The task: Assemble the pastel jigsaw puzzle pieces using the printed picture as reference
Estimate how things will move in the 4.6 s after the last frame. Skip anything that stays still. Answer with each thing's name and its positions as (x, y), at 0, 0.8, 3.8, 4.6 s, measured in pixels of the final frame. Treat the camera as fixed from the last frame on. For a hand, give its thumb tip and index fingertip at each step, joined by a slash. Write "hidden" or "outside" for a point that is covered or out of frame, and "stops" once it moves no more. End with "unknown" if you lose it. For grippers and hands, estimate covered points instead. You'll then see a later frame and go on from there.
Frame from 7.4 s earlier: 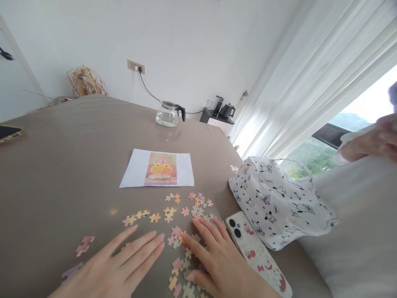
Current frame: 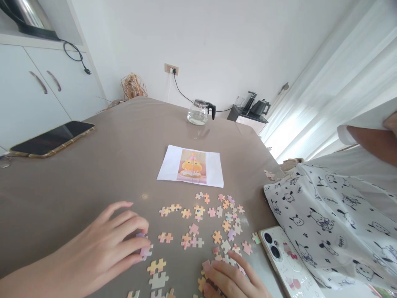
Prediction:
purple puzzle piece: (141, 235) (149, 234) (142, 222) (142, 222)
left hand: (145, 246)/(143, 252) (148, 229)/(150, 232) (131, 234)/(143, 238) (131, 234)/(144, 238)

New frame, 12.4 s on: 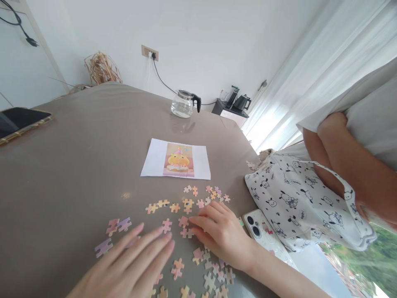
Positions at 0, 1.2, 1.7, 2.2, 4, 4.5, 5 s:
pink and green puzzle piece pair: (187, 233) (180, 228) (180, 232) (179, 232) (180, 232) (180, 231) (181, 228)
left hand: (164, 289)/(175, 249) (150, 249)/(169, 229) (149, 251)/(171, 230) (139, 254)/(172, 229) unknown
right hand: (193, 225)/(190, 224) (186, 231)/(186, 230) (180, 239)/(181, 228) (186, 231)/(181, 233) (188, 232)/(181, 234) (189, 229)/(181, 233) (187, 229)/(181, 225)

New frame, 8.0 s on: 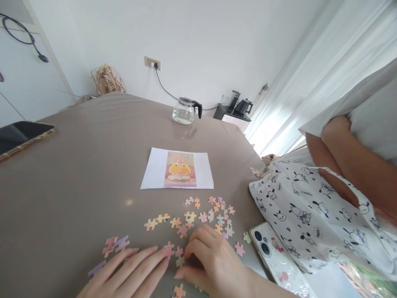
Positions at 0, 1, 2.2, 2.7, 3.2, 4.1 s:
pink puzzle piece: (168, 249) (169, 251) (159, 252) stops
pink and green puzzle piece pair: (180, 256) (176, 257) (171, 256) stops
left hand: (158, 295)/(169, 261) (153, 284)/(164, 255) (156, 248)/(153, 247) (159, 250)/(155, 246) (161, 251)/(155, 247) (156, 252)/(152, 248)
right hand: (178, 267)/(185, 258) (174, 265)/(180, 253) (178, 254)/(171, 250) (176, 256)/(173, 249) (172, 259)/(169, 252) (172, 264)/(173, 261)

